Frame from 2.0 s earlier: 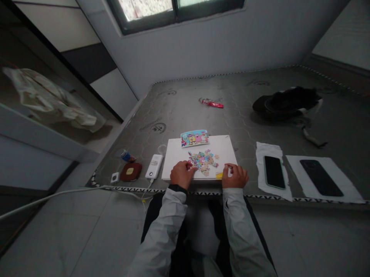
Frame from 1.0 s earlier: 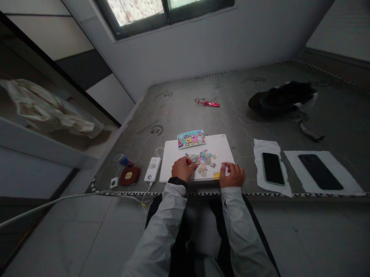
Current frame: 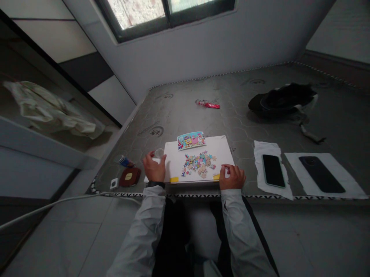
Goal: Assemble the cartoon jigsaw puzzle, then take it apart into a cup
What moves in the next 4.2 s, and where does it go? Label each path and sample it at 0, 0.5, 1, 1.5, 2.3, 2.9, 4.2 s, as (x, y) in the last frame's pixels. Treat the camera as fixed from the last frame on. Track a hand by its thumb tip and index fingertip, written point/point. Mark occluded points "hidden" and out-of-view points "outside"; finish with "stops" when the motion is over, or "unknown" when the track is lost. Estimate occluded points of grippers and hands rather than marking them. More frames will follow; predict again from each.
clear plastic cup: (159, 154) (160, 152) (160, 153) (167, 159) (223, 168) (215, 167) (216, 166)
left hand: (165, 155)/(155, 152) (160, 153)/(159, 147) (159, 153)/(158, 150) (156, 154)/(159, 148) (192, 162)/(194, 154) (192, 160)/(192, 157) (203, 159)/(205, 156)
right hand: (224, 167)/(224, 167) (223, 167)/(224, 167) (223, 167)/(224, 166) (211, 171)/(218, 161) (216, 169)/(225, 160) (213, 171)/(217, 159) (212, 169)/(219, 158)

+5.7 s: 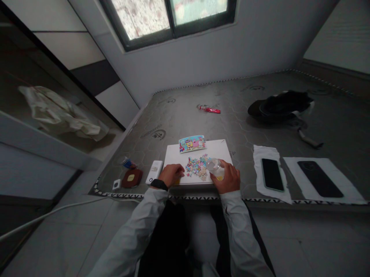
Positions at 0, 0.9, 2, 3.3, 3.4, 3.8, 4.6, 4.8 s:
small jigsaw piece: hidden (176, 170) (191, 160) hidden hidden hidden hidden hidden
left hand: (183, 174)/(184, 173) (181, 174)/(181, 171) (195, 160)/(195, 157) (190, 158)/(188, 159) (197, 157)/(195, 158) (210, 164)/(213, 162) (195, 162)/(189, 158) (193, 162)/(190, 160)

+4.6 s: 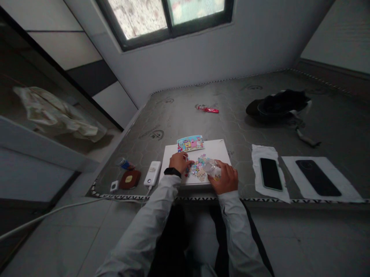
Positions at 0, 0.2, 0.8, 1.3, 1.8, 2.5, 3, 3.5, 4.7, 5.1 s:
small jigsaw piece: hidden hidden hidden hidden hidden hidden (188, 167) (199, 160) hidden hidden
left hand: (193, 162)/(188, 158) (191, 163)/(188, 161) (190, 165)/(189, 162) (204, 159)/(202, 159) (189, 159)/(189, 158) (190, 172)/(187, 167) (189, 171)/(189, 168) (198, 161)/(198, 160) (187, 172)/(187, 169) (186, 175)/(187, 173)

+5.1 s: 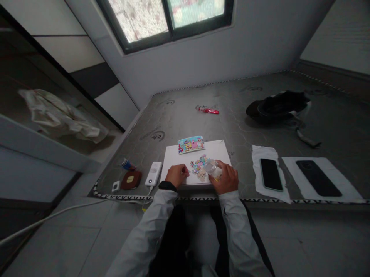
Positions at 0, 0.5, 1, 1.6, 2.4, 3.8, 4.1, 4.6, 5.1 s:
small jigsaw piece: (187, 173) (195, 169) (206, 164) hidden hidden hidden hidden hidden hidden
left hand: (187, 175)/(187, 173) (187, 176)/(188, 175) (203, 166)/(204, 165) (204, 174)/(195, 166) (195, 170)/(193, 166) (209, 169)/(214, 166) (208, 169)/(214, 166) (208, 165)/(214, 164) (196, 160)/(190, 160)

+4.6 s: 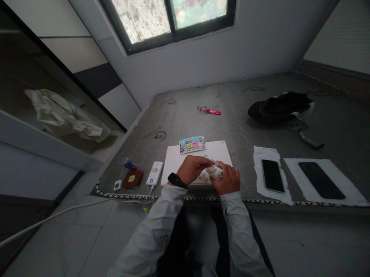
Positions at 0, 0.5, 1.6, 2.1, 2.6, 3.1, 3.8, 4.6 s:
clear plastic cup: (216, 172) (217, 169) (226, 169) (227, 169) (225, 169) stops
left hand: (209, 166)/(215, 165) (197, 160)/(191, 160) (204, 166)/(203, 161) (203, 166)/(203, 163) (202, 161)/(202, 159) (216, 167)/(220, 166) (218, 164)/(223, 162) (190, 170)/(190, 170)
right hand: (210, 173)/(217, 162) (213, 173)/(219, 162) (222, 171)/(229, 163) (222, 171)/(229, 162) (221, 170)/(228, 162) (216, 172)/(222, 162) stops

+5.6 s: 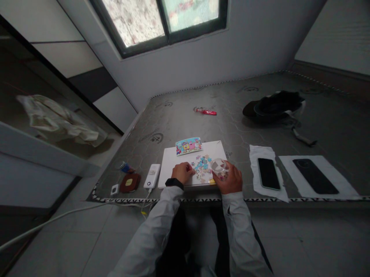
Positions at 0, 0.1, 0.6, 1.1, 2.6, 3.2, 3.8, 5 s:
left hand: (193, 172)/(191, 172) (194, 169)/(192, 169) (212, 164)/(212, 162) (197, 172)/(192, 169) (177, 167)/(178, 167) (183, 171)/(184, 171) (187, 168)/(185, 166) (187, 171)/(187, 170)

